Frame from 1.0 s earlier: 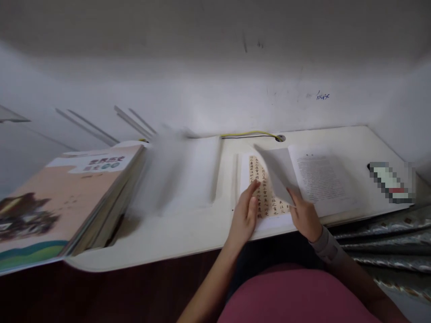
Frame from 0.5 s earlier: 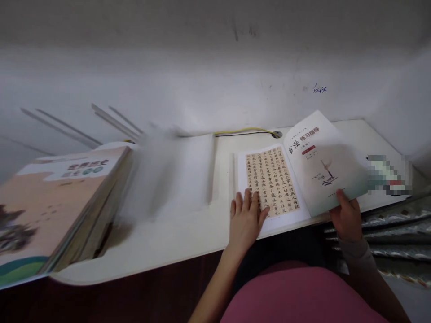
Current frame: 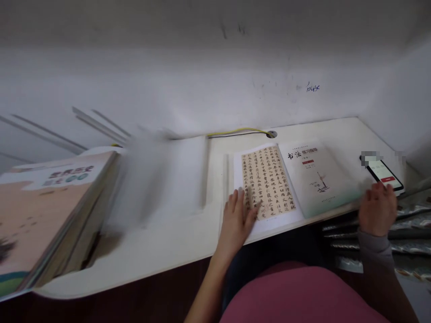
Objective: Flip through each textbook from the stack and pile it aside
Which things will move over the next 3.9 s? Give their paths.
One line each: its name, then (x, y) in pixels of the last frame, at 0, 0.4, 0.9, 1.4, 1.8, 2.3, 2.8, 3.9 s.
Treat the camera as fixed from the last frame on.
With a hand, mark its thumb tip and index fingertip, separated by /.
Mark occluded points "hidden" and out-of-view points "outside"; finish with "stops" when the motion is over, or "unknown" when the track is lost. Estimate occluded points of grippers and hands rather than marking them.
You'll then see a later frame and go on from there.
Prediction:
white and green calligraphy textbook: (291, 184) (290, 183) (295, 179) (307, 173) (308, 174) (308, 174) (311, 173) (300, 178)
left hand: (254, 208)/(243, 190) (236, 198)/(230, 185) (252, 199)/(246, 185) (249, 205)/(242, 190) (283, 207)/(275, 187) (297, 207)/(286, 188) (265, 202)/(262, 185) (256, 210)/(254, 195)
right hand: (384, 190)/(400, 177) (287, 218)/(287, 192) (288, 212)/(274, 201) (332, 191)/(331, 182) (330, 193)/(337, 178) (335, 193)/(337, 184) (290, 203)/(281, 186) (266, 209)/(261, 196)

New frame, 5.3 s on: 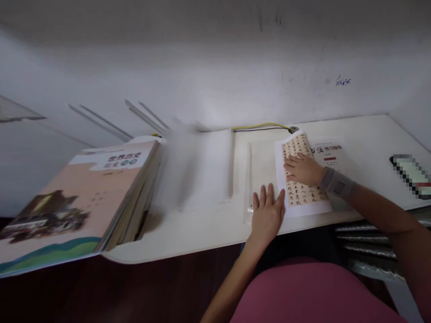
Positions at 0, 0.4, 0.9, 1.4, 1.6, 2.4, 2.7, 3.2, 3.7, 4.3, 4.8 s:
left hand: (280, 204)/(283, 191) (283, 206)/(281, 191) (283, 206)/(281, 192) (286, 207)/(279, 190) (286, 207)/(282, 191) (285, 206)/(280, 191) (284, 206)/(280, 190) (286, 206)/(286, 191) (325, 220)/(310, 191) (318, 216)/(301, 190) (324, 215)/(310, 188)
right hand: (288, 175)/(284, 165) (285, 175)/(279, 165) (284, 148)/(274, 144) (285, 148)/(273, 145) (285, 148)/(273, 145) (293, 205)/(285, 191) (288, 209)/(280, 191) (306, 163)/(302, 148) (303, 168)/(298, 154) (301, 170)/(296, 156) (301, 173)/(295, 158)

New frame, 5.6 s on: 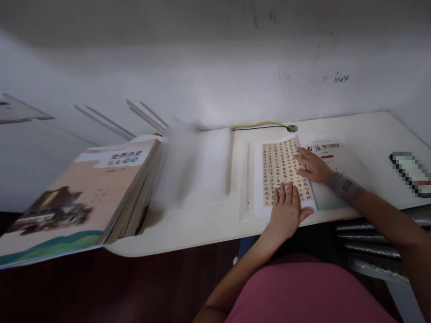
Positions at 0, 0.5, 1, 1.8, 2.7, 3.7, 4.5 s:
left hand: (312, 211)/(295, 188) (310, 213)/(294, 190) (312, 210)/(294, 188) (318, 214)/(307, 187) (322, 218)/(311, 189) (321, 228)/(311, 193) (244, 203)/(240, 185)
right hand: (297, 172)/(293, 156) (296, 174)/(292, 157) (295, 174)/(292, 157) (295, 175)/(292, 158) (294, 174)/(292, 157) (284, 157)/(284, 144) (291, 179)/(286, 165)

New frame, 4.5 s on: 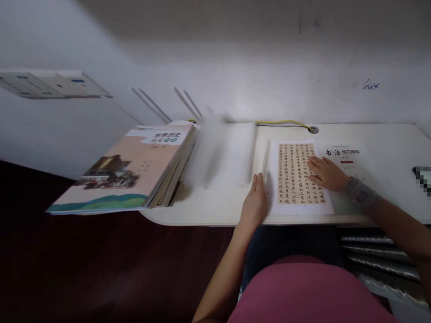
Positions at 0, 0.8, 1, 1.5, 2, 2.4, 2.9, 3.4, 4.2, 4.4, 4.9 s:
white and green calligraphy textbook: (323, 177) (323, 177) (323, 177) (323, 177) (323, 177) (323, 177) (323, 177) (324, 177) (356, 166) (352, 171) (351, 172)
clear plastic book cover: (276, 177) (273, 178) (274, 178) (273, 179) (273, 179) (273, 179) (273, 178) (273, 178) (359, 169) (356, 171) (354, 172)
left hand: (263, 192)/(260, 175) (284, 209)/(270, 187) (286, 216)/(271, 191) (288, 223)/(271, 189) (287, 179)/(272, 161) (287, 215)/(273, 188) (284, 221)/(271, 199) (273, 216)/(261, 195) (354, 169)/(343, 151) (356, 169)/(343, 152) (360, 168)/(342, 150)
right hand: (309, 177)/(305, 163) (265, 157)/(261, 149) (258, 192)/(253, 176) (256, 153)/(256, 142) (257, 148)/(259, 138) (257, 148)/(258, 138) (262, 172)/(257, 173) (264, 182)/(261, 187) (398, 164)/(389, 162) (390, 173)/(383, 170) (392, 171)/(385, 165)

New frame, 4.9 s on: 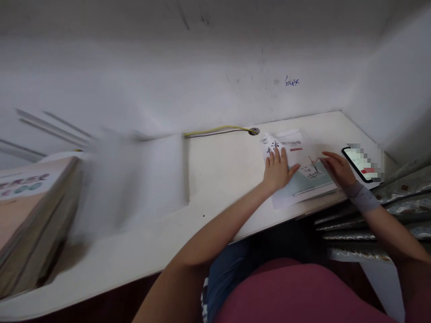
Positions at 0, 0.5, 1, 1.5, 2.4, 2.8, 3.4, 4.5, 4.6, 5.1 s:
white and green calligraphy textbook: (298, 167) (297, 167) (280, 178) (278, 178) (274, 176) (274, 176) (274, 176) (275, 179) (274, 180) (285, 165)
clear plastic book cover: (298, 167) (297, 167) (280, 178) (278, 178) (274, 176) (274, 176) (274, 176) (275, 179) (274, 180) (285, 165)
left hand: (299, 163)/(282, 148) (296, 160)/(278, 149) (278, 173)/(263, 159) unknown
right hand: (326, 159)/(321, 154) (318, 156)/(316, 151) (297, 162)/(291, 158) (292, 152)/(290, 149) (255, 192)/(241, 184) (259, 154)/(255, 143) (287, 162)/(282, 151) (314, 203)/(308, 191) (312, 205)/(307, 194) (321, 189)/(317, 182)

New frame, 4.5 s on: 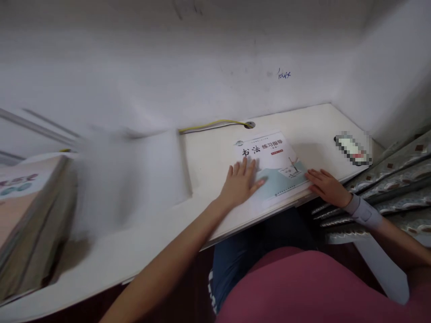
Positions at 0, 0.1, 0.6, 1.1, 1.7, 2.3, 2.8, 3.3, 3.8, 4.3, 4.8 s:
white and green calligraphy textbook: (273, 168) (273, 168) (282, 155) (300, 136) (303, 134) (304, 134) stops
clear plastic book cover: (273, 168) (273, 168) (282, 155) (300, 136) (303, 134) (304, 134) stops
clear plastic book cover: hidden hidden hidden hidden hidden hidden (142, 179) (142, 179) (140, 181) (134, 179) (181, 161)
left hand: (264, 184)/(255, 163) (264, 204)/(260, 179) (274, 193)/(272, 179) (290, 163)/(290, 154) (297, 160)/(296, 151) (298, 159)/(298, 151) (271, 167)/(271, 155) (186, 204)/(183, 192) (170, 212)/(173, 207) (148, 199)/(160, 188) (129, 249)/(136, 241)
right hand: (311, 187)/(305, 177) (309, 188)/(304, 180) (316, 174)/(313, 168) (327, 151)/(324, 150) (328, 150)/(327, 145) (329, 149)/(328, 145) (308, 160)/(306, 150) (243, 204)/(237, 193) (243, 206)/(237, 194) (227, 211)/(223, 188) (265, 172)/(260, 156)

